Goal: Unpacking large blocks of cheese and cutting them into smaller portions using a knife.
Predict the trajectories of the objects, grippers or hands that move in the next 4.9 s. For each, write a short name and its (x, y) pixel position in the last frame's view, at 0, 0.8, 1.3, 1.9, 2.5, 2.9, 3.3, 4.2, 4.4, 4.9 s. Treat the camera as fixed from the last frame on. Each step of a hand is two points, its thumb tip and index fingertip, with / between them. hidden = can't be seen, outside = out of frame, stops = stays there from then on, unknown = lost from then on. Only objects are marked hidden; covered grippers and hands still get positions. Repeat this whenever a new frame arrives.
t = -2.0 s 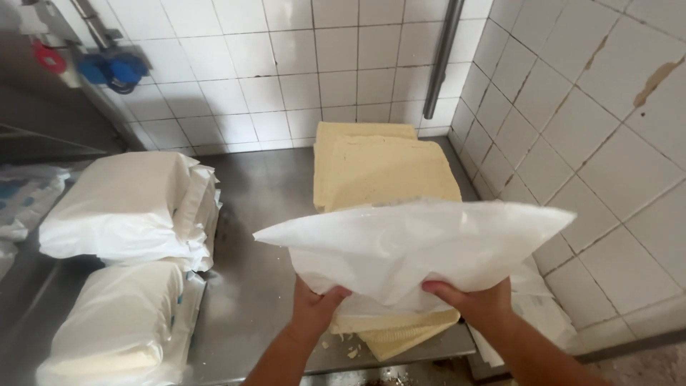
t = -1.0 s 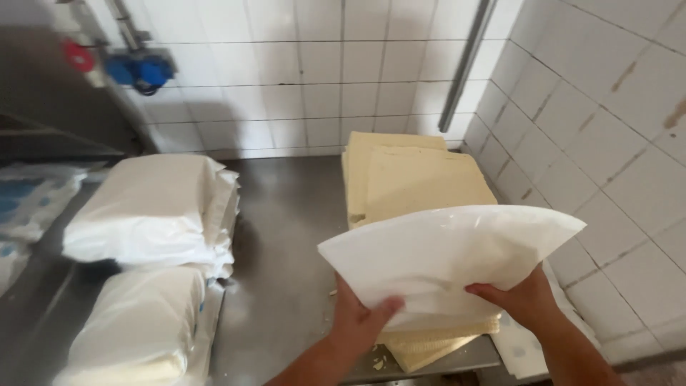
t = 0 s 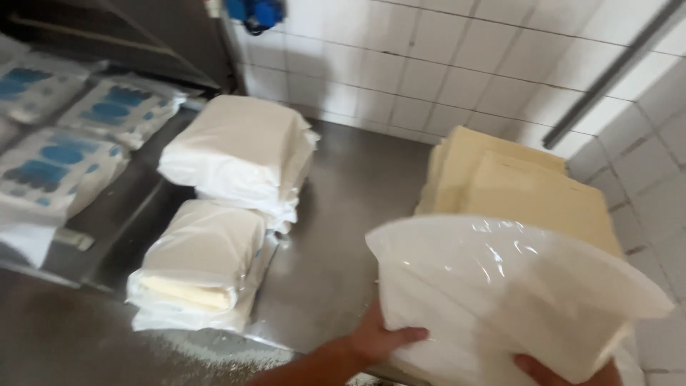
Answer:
cheese block in white plastic bag: (502, 316) (209, 252) (210, 243) stops
pale yellow cheese block: (536, 198) (536, 198) (536, 198) (536, 198) (536, 198) (536, 198) (536, 198) (577, 254) (586, 259) (625, 278)
knife with dark handle: hidden hidden hidden hidden hidden hidden (667, 350) outside outside outside
left hand: (426, 333)/(412, 293) (169, 252)/(154, 253) (235, 252)/(229, 225) (385, 313)/(384, 285) (384, 356)/(377, 324) (419, 327)/(416, 301) (461, 242)/(451, 221) (574, 238)/(546, 170) (596, 250)/(601, 192) (678, 283)/(652, 217)
right hand: (520, 365)/(551, 303) (245, 290)/(250, 272) unknown

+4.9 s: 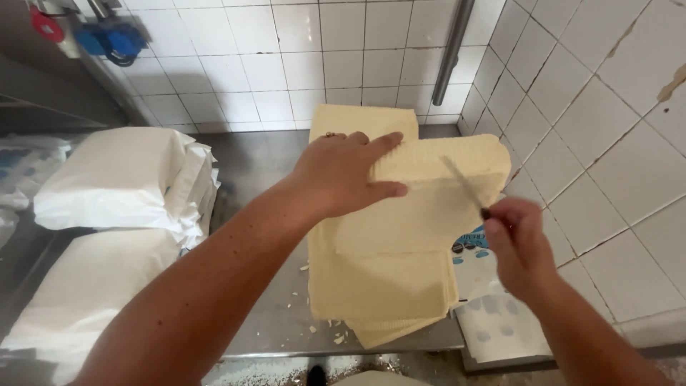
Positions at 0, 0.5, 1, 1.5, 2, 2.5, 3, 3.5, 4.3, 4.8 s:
knife with dark handle: (479, 206) (436, 218) (442, 218) (445, 224) (395, 246) (398, 246) (389, 243) (392, 232) (393, 247) (411, 247)
left hand: (403, 188)/(394, 140) (387, 167)/(373, 137) (387, 170)/(372, 139) (394, 178)/(373, 141) (395, 178)/(375, 141) (395, 177)/(373, 141) (393, 176)/(372, 141) (394, 175)/(372, 141) (393, 174)/(369, 140) (388, 174)/(369, 141)
right hand: (490, 227)/(492, 210) (463, 250)/(443, 224) (470, 254)/(448, 224) (473, 261)/(452, 231) (425, 267)/(406, 244) (428, 269)/(409, 245) (422, 265)/(398, 243) (426, 257)/(403, 236) (428, 264)/(404, 243) (436, 276)/(420, 253)

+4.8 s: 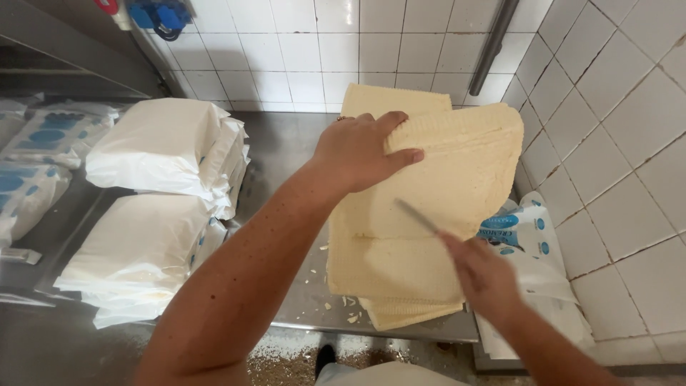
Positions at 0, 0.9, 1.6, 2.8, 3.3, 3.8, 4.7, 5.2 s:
knife with dark handle: (434, 229) (420, 251) (433, 250) (393, 258) (390, 256) (451, 332) (414, 322) (472, 378)
left hand: (419, 148)/(402, 115) (413, 128)/(396, 101) (413, 121)/(395, 98) (413, 119)/(393, 97) (417, 120)/(396, 96) (415, 121)/(395, 98) (420, 123)/(398, 98) (412, 131)/(383, 116)
right hand: (456, 260)/(442, 236) (441, 272)/(430, 252) (450, 278)/(437, 258) (415, 283)/(399, 262) (409, 280)/(396, 259) (467, 337)/(449, 329) (430, 328)/(414, 322) (475, 375)/(471, 382)

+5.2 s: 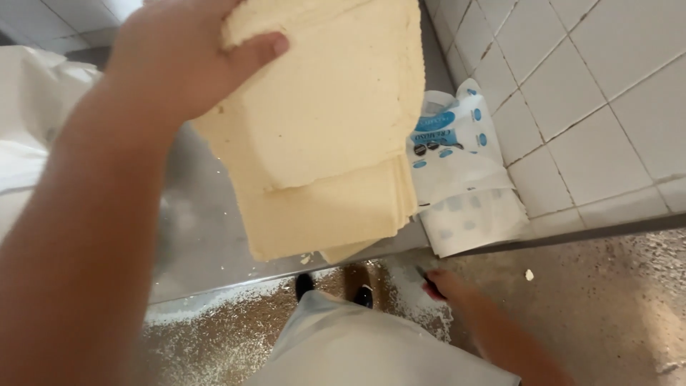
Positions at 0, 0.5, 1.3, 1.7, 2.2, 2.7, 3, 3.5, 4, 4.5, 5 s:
pale yellow cheese block: (319, 86) (324, 89) (323, 96) (324, 96) (327, 100) (327, 95) (327, 95) (327, 96) (322, 92) stops
knife with dark handle: (428, 280) (450, 285) (405, 133) (414, 140) (417, 120) (371, 166) (377, 149) (354, 179) (387, 167) (419, 141) (461, 84)
left hand: (280, 42)/(238, 24) (285, 39)/outside (284, 51)/(254, 5) (286, 53)/(256, 4) (283, 55)/(255, 6) (282, 55)/(255, 5) (284, 59)/(257, 7) (283, 64)/(257, 8) (276, 62)/(250, 9) stops
right hand: (430, 277)/(427, 284) (456, 287)/(444, 289) (434, 157)/(417, 136) (423, 163)/(411, 138) (438, 155)/(422, 129) (404, 183)/(383, 161) (408, 177)/(384, 152) (385, 198)/(361, 182) (411, 188)/(397, 166) (430, 169)/(418, 144) (504, 117)/(477, 94)

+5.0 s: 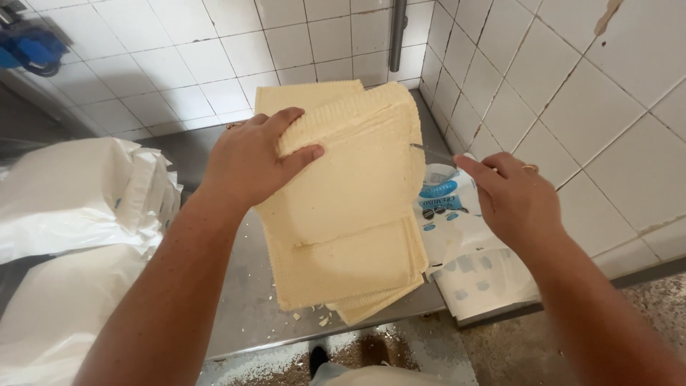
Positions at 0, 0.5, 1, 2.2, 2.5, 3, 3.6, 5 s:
knife with dark handle: (450, 158) (471, 240) (442, 358) (387, 238) (368, 238) (388, 241) (452, 144) (452, 141)
right hand: (487, 181)/(464, 164) (500, 247)/(473, 239) (433, 346)/(433, 353) (419, 255)/(390, 240) (405, 258)/(374, 238) (416, 259)/(390, 241) (484, 169)/(466, 152) (496, 149)/(461, 139)

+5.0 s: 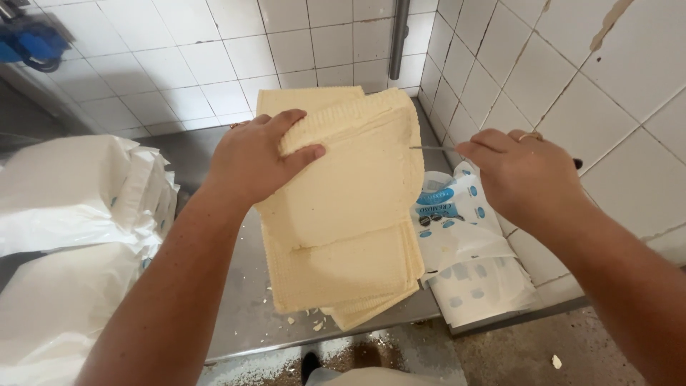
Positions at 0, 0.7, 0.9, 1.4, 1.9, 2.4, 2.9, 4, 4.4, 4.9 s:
knife with dark handle: (452, 149) (405, 180) (399, 203) (386, 163) (358, 175) (360, 214) (362, 232) (359, 240) (358, 229) (356, 247)
left hand: (321, 146)/(300, 114) (313, 129)/(301, 115) (300, 116)/(302, 119) (283, 94)/(295, 120) (289, 104)/(293, 124) (289, 104)/(292, 126) (287, 104)/(278, 147) (286, 105)/(281, 146) (288, 106)/(273, 146) (289, 106)/(269, 144)
right hand: (495, 158)/(462, 147) (424, 204)/(409, 187) (421, 214)/(407, 201) (399, 195)/(384, 175) (368, 209)/(354, 189) (386, 239)/(365, 224) (395, 264)/(369, 233) (391, 261)/(364, 239) (383, 251)/(362, 233) (385, 261)/(363, 246)

